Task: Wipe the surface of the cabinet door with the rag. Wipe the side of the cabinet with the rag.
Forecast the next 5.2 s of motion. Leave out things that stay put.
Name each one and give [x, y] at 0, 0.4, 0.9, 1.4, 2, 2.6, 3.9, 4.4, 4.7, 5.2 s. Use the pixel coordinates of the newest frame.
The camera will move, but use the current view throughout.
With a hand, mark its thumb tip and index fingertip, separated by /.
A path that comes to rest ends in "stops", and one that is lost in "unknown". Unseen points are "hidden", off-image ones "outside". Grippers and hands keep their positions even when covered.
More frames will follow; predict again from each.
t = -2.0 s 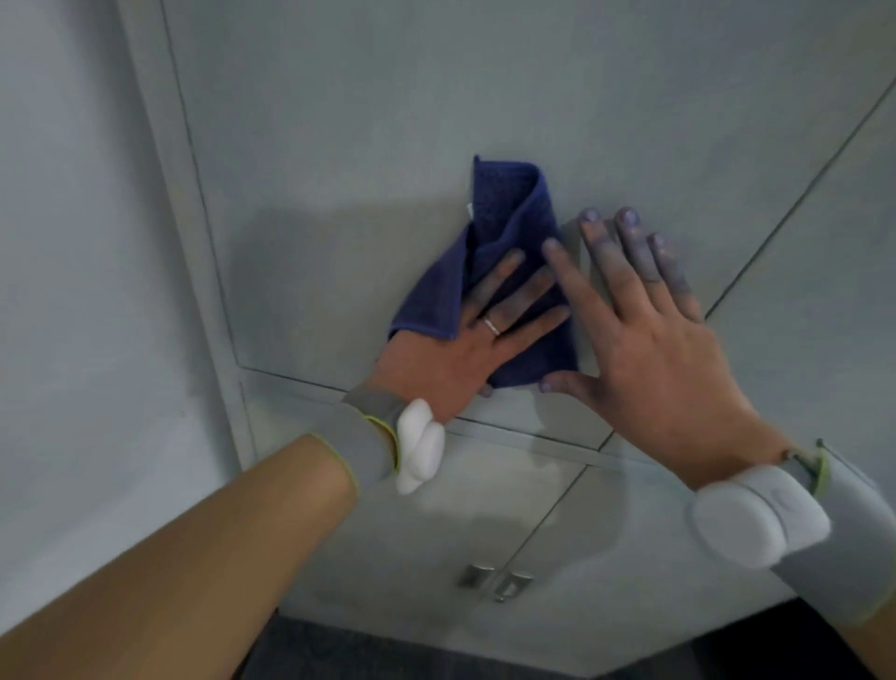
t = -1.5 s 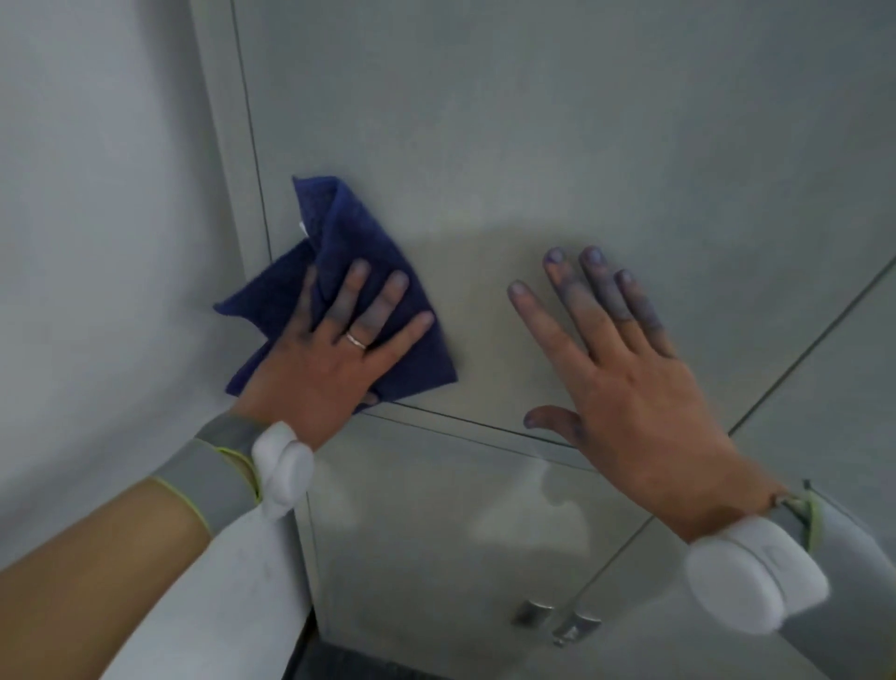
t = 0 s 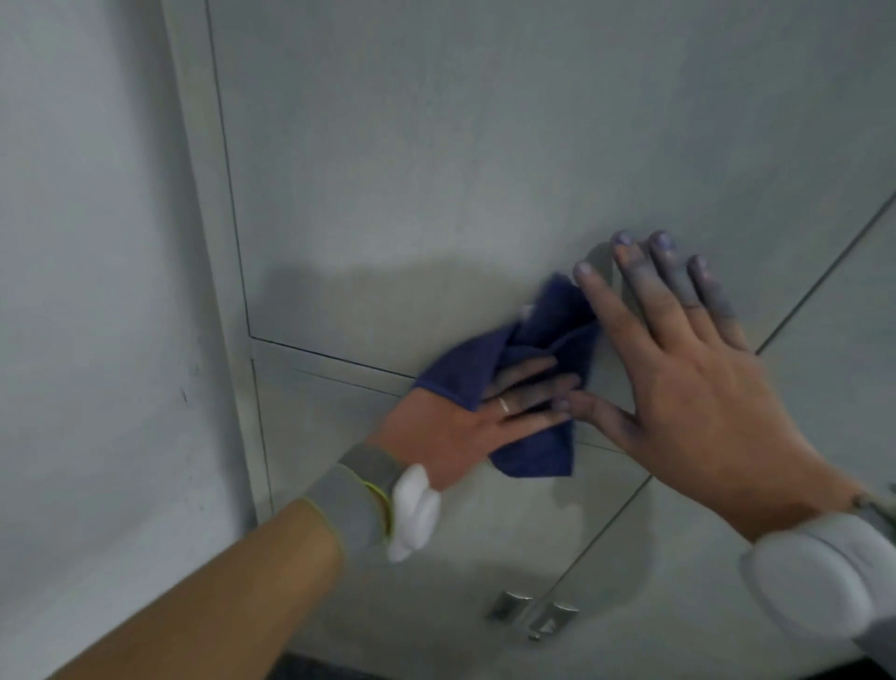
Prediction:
dark blue rag: [521, 372] [459, 182] outside hidden hidden hidden hidden hidden hidden hidden
left hand: [521, 417]/[562, 400] [472, 307]/[538, 171] outside unknown
right hand: [560, 385]/[596, 260] [615, 182]/[688, 3] unknown

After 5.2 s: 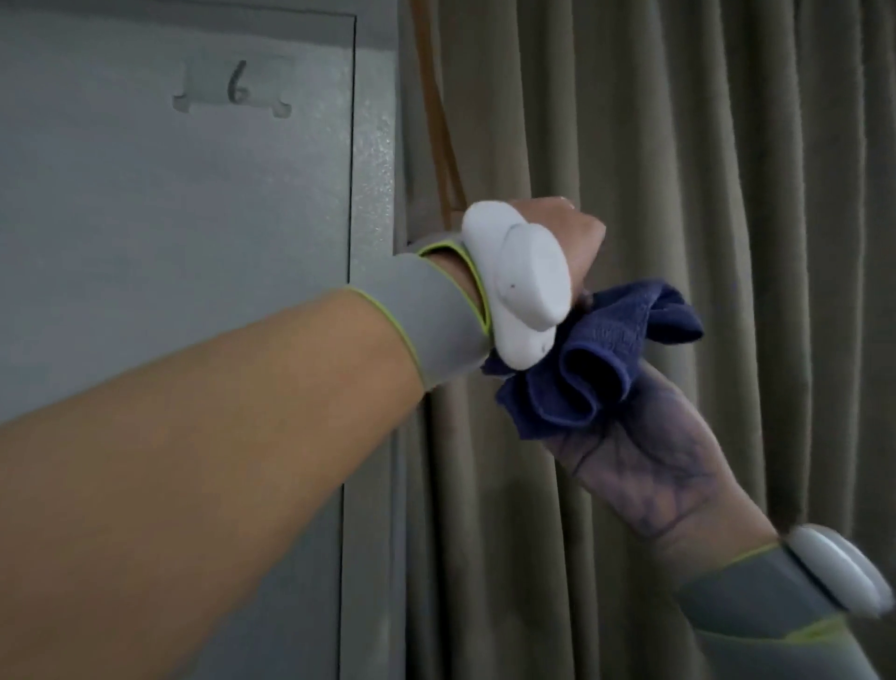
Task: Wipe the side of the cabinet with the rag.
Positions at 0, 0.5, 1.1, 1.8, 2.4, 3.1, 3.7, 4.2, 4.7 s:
dark blue rag: [591, 353] [499, 283] [414, 245] [408, 278] [413, 265] [414, 276] [417, 320] [426, 363] [421, 381]
left hand: [596, 277]/[585, 253] [481, 230]/[459, 192] [463, 280]/[428, 185] [457, 373]/[407, 214] [478, 404]/[424, 246] [435, 494]/[429, 301] [433, 524]/[424, 324] [419, 540]/[420, 350] [436, 543]/[425, 357]
right hand: [603, 332]/[539, 321] [519, 266]/[500, 267] [436, 207]/[424, 230] [429, 269]/[418, 247] [413, 258]/[415, 219] [410, 288]/[417, 219] [403, 341]/[410, 270] [421, 385]/[413, 320] [412, 418]/[421, 334]

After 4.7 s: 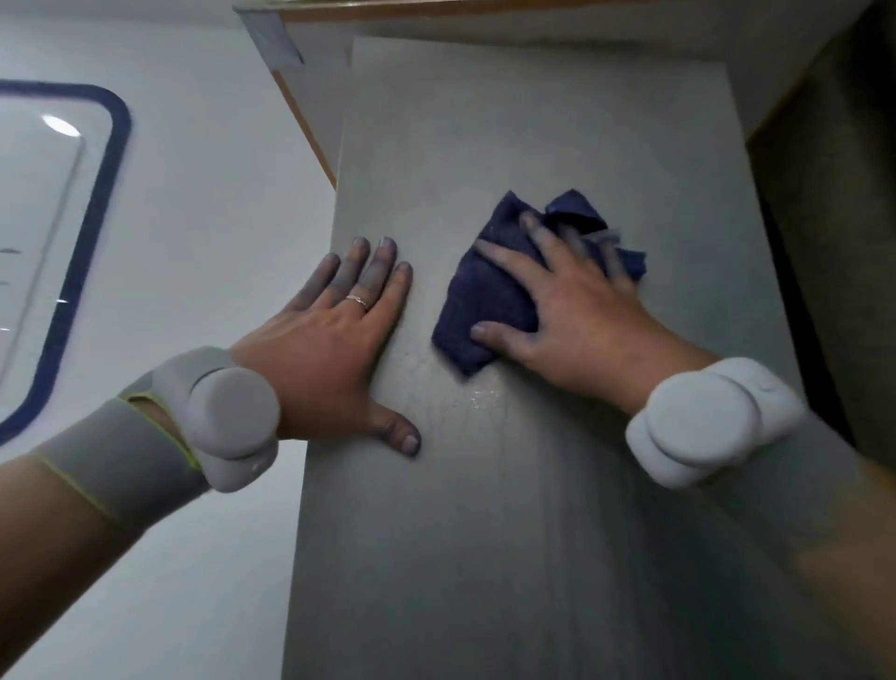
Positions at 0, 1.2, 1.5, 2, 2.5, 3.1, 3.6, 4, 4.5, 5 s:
dark blue rag: [525, 278] [610, 327] [475, 338] [656, 420] [637, 516] [543, 660] outside outside outside outside
left hand: [433, 447]/[409, 250] [443, 519]/[404, 307] [442, 531]/[392, 312] [468, 616]/[415, 374] outside/[428, 435] outside/[426, 556] outside/[420, 587] outside/[429, 602] outside outside
right hand: [467, 319]/[476, 227] [539, 369]/[586, 266] [409, 397]/[432, 280] [579, 465]/[612, 351] [577, 575]/[583, 452] outside/[475, 597] outside/[653, 630] outside/[465, 649] outside outside

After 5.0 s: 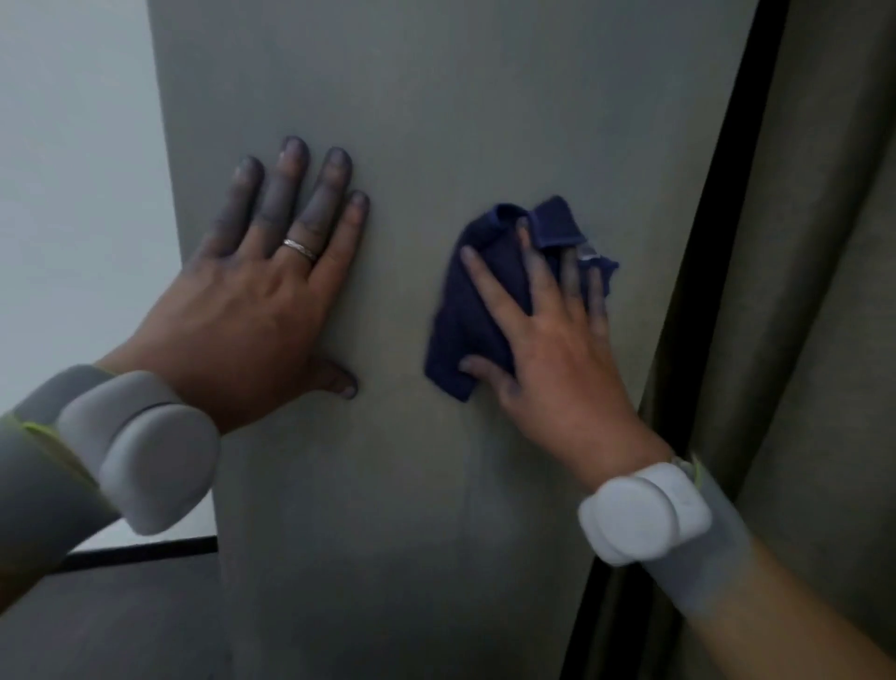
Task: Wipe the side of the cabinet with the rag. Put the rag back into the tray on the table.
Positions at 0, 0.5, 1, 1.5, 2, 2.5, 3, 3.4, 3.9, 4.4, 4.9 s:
dark blue rag: [512, 292] [439, 386] [527, 444] [477, 509] [465, 538] [401, 406] outside outside hidden hidden hidden
left hand: [342, 387]/[340, 191] [347, 449]/[357, 288] [336, 530]/[370, 385] [344, 556]/[375, 410] [316, 586]/[369, 461] [379, 467]/[363, 328] outside outside unknown
right hand: [460, 355]/[474, 242] [386, 456]/[377, 357] [486, 503]/[488, 414] [455, 560]/[428, 493] [455, 571]/[409, 534] [366, 463]/[337, 399] [403, 2]/outside outside unknown

